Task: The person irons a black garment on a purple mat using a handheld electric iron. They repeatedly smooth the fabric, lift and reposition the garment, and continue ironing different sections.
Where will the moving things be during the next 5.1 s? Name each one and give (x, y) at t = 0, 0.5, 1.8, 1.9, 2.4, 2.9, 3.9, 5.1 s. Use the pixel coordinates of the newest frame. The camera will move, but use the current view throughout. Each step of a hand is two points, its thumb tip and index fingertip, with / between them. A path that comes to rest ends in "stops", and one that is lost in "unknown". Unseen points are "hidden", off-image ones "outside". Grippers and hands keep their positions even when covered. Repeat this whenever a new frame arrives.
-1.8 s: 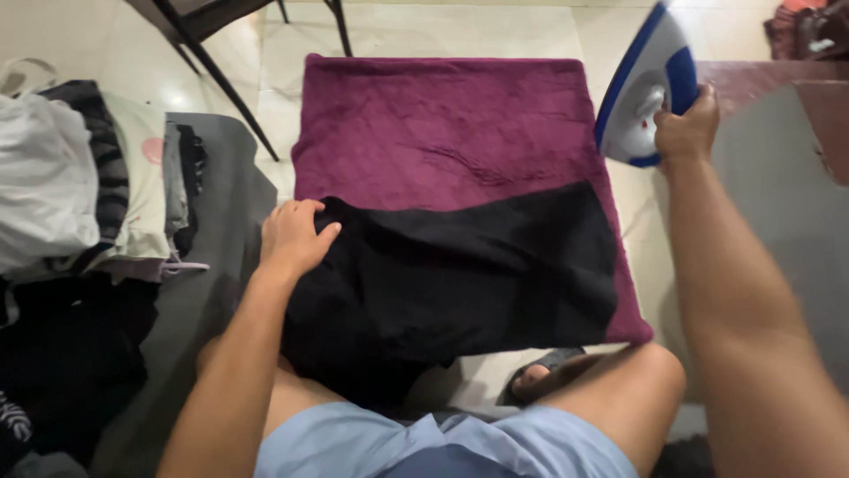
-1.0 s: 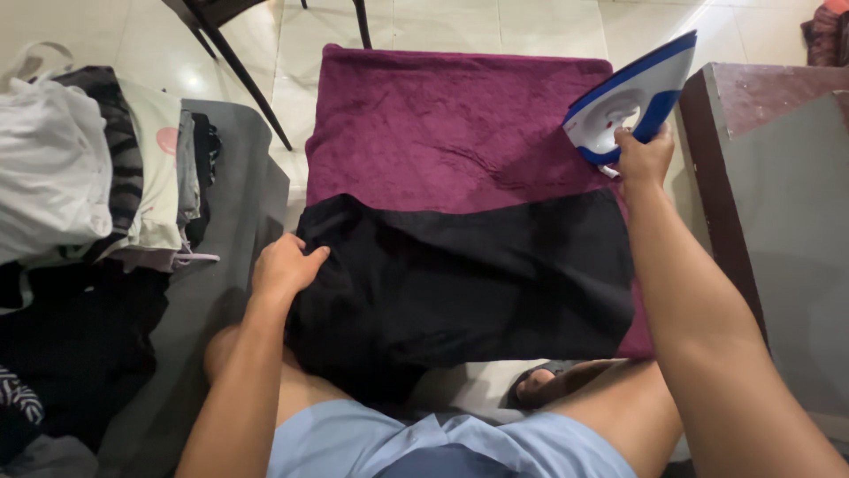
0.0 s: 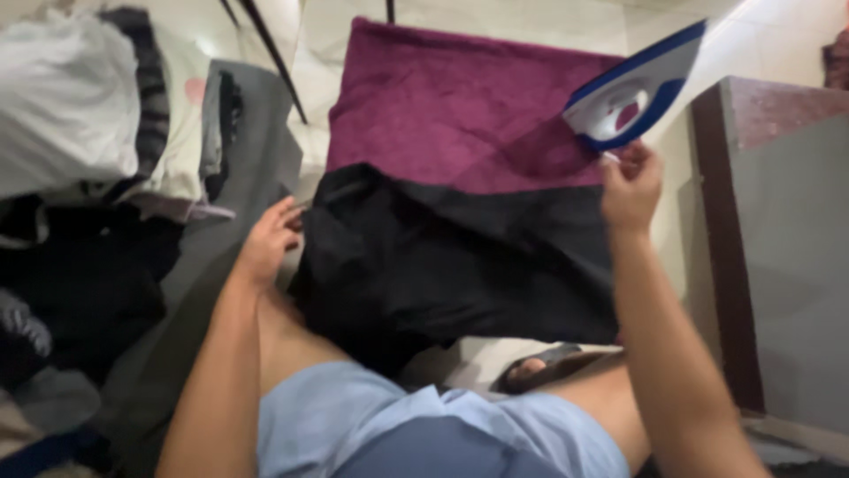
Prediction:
black garment: (444, 266) (450, 268) (449, 288) (446, 280) (413, 277) (266, 292) (414, 266) (437, 262)
left hand: (295, 231)/(294, 197) (321, 239)/(318, 232) (325, 214)/(330, 216) (292, 214)/(297, 221) (174, 236)/(196, 243) outside (218, 170)/(219, 125) (385, 220)/(386, 202)
right hand: (604, 161)/(632, 147) (357, 309)/(382, 250) (505, 323)/(501, 298) (475, 344)/(480, 312) (536, 300)/(537, 293) (427, 298)/(411, 290) (650, 238)/(682, 238) (673, 289)/(678, 283)

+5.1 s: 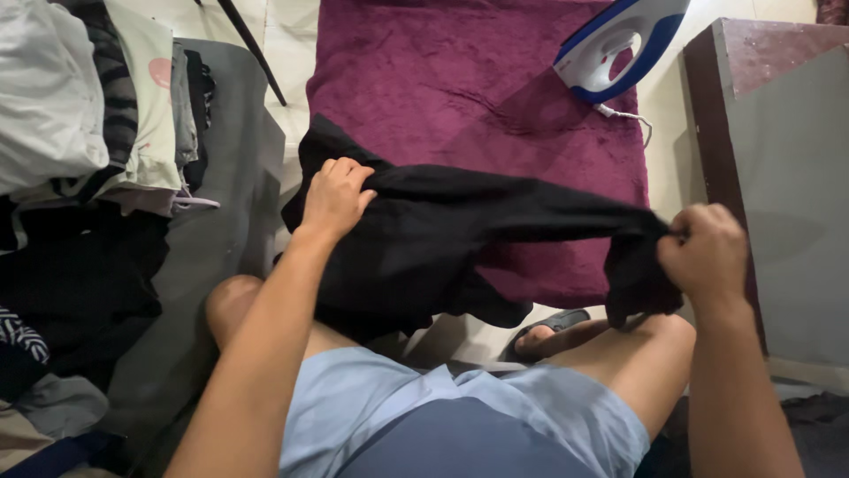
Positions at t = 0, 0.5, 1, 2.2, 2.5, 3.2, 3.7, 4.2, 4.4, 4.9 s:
black garment: (431, 232) (427, 231) (410, 252) (401, 252) (397, 251) (403, 239) (400, 234) (290, 249) (373, 206) (408, 217)
left hand: (373, 193)/(372, 174) (382, 174)/(378, 165) (251, 197)/(253, 215) (291, 201)/(286, 197) (284, 197)/(280, 205) (275, 187)/(268, 191) (246, 189)/(240, 193) (76, 168)/(71, 172) (228, 107)/(219, 103) (351, 118)/(340, 118)
right hand: (671, 237)/(676, 230) (612, 251)/(601, 252) (665, 235)/(661, 233) (668, 236)/(680, 214) (655, 197)/(680, 200) (797, 189)/(780, 190) (729, 185)/(745, 162) (640, 262)/(632, 252) (725, 246)/(725, 231) (687, 247)/(686, 244)

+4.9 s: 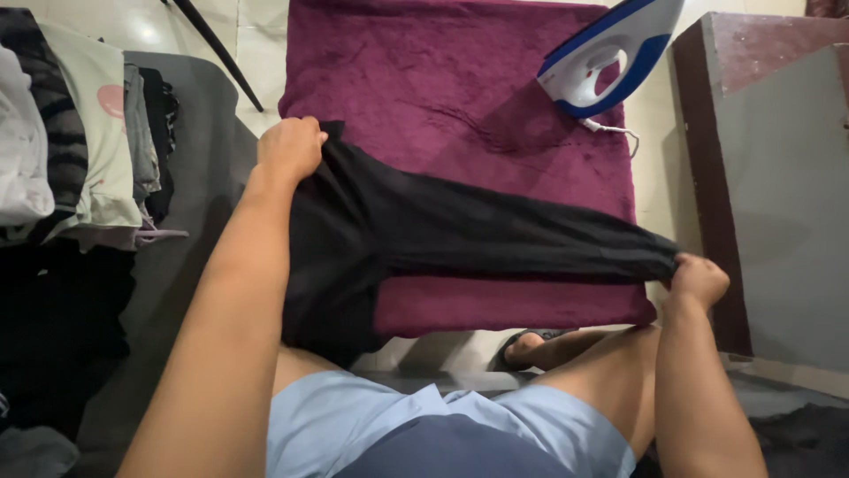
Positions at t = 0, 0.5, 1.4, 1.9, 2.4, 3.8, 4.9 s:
black garment: (391, 232) (389, 231) (413, 240) (410, 235) (415, 233) (406, 228) (422, 229)
left hand: (325, 131)/(314, 131) (369, 144)/(359, 140) (372, 127)/(369, 133) (323, 147)/(313, 144) (393, 155)/(383, 143) (396, 258)/(400, 258) (420, 284)/(423, 284)
right hand: (683, 255)/(681, 252) (539, 205)/(554, 194) (544, 220)/(559, 215) (525, 202)/(535, 204) (517, 210)/(530, 200) (647, 269)/(641, 256) (528, 204)/(538, 204)

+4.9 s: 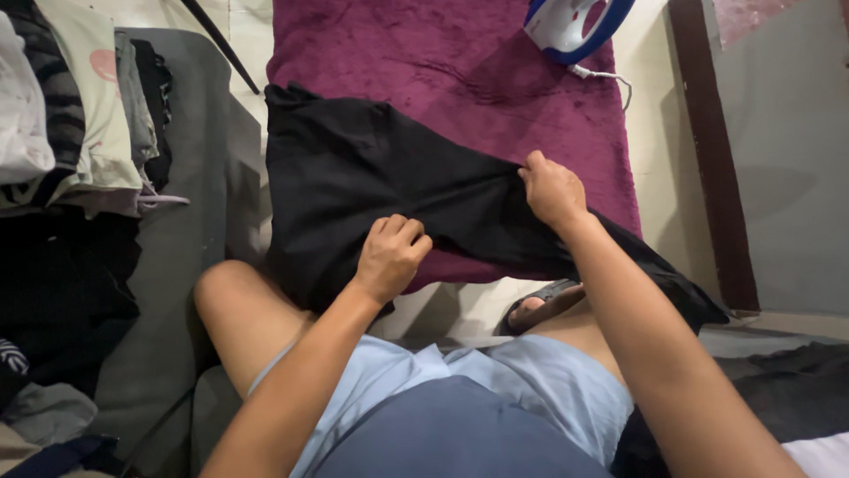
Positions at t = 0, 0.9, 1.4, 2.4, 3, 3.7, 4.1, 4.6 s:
blue and white electric iron: (578, 21) (578, 21) (578, 21) (578, 21) (510, 109) (428, 163) (438, 195) (455, 206)
black garment: (418, 193) (421, 204) (422, 196) (420, 202) (401, 200) (381, 207) stops
left hand: (418, 249)/(420, 248) (447, 263)/(448, 261) (405, 114)/(398, 94) (396, 113)/(387, 116) (377, 109)/(368, 117) (379, 107)/(371, 113) (383, 108)/(372, 113) (390, 119)/(372, 109)
right hand: (523, 172)/(533, 172) (612, 232)/(621, 228) (530, 177)/(541, 176) (581, 94)/(634, 79) (522, 109)/(539, 95) (427, 147)/(449, 146) (439, 185)/(459, 178) (459, 200)/(477, 193)

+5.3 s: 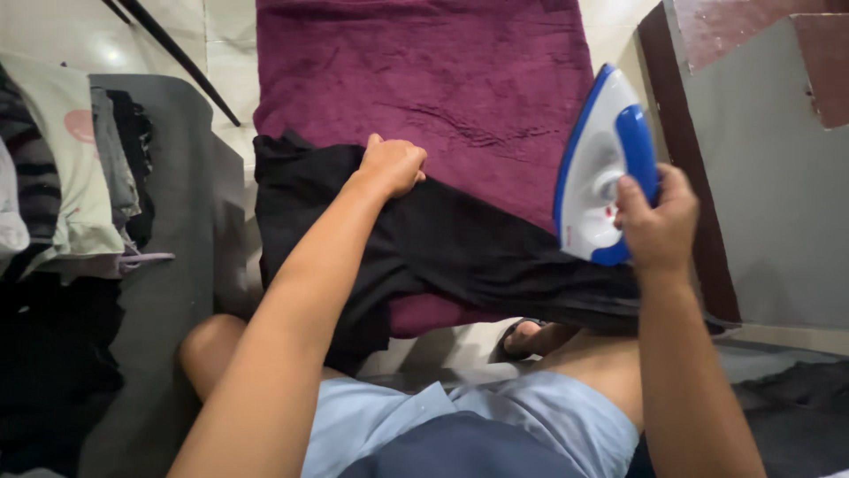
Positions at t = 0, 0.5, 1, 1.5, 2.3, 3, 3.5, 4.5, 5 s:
blue and white electric iron: (605, 170) (653, 185) (683, 186) (564, 211) (440, 228) (554, 71) (566, 54) stops
black garment: (418, 250) (430, 246) (411, 236) (413, 242) (390, 244) (405, 242) (402, 238) (366, 302) (367, 303)
left hand: (422, 176)/(416, 172) (443, 167)/(435, 153) (488, 202)/(490, 199) (382, 147)/(379, 126) (377, 145)/(375, 139) (373, 153)/(360, 144) (300, 166)/(294, 132) (154, 312)/(165, 296) (231, 353)/(197, 367)
right hand: (625, 179)/(632, 174) (672, 189)/(676, 186) (700, 192)/(703, 191) (570, 208)/(584, 191) (443, 211)/(466, 207) (550, 112)/(572, 78) (556, 100)/(585, 71) (547, 300)/(534, 288) (560, 300)/(556, 284)

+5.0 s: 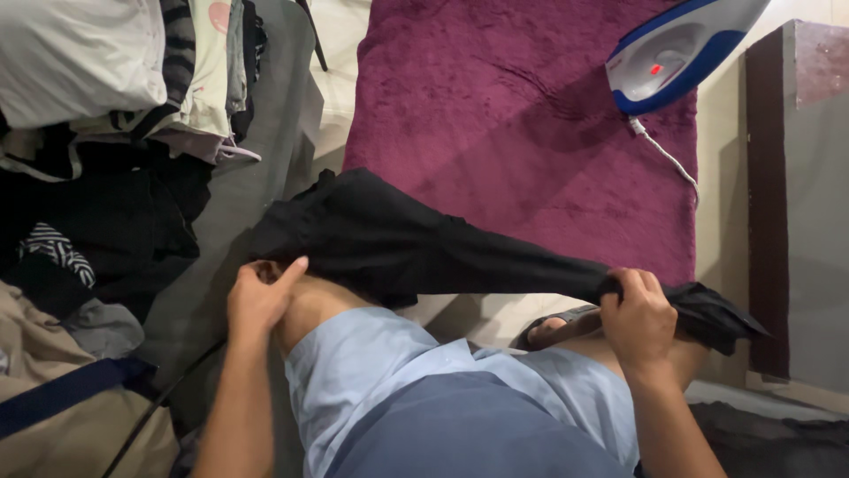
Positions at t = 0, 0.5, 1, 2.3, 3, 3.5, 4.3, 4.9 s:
black garment: (424, 250) (429, 251) (411, 221) (467, 157) (457, 166) (470, 166) (462, 172) (466, 165)
left hand: (297, 259)/(260, 266) (283, 226)/(292, 221) (226, 120)/(249, 102) (319, 170)/(314, 169) (372, 208)/(356, 200) (439, 220)/(424, 218) (421, 238)/(405, 236) (336, 181)/(300, 185)
right hand: (615, 287)/(615, 271) (628, 285)/(630, 267) (687, 232)/(683, 217) (717, 210)/(738, 205) (683, 235)/(720, 226) (573, 158)/(581, 142) (653, 224)/(687, 209) (725, 233)/(760, 235)

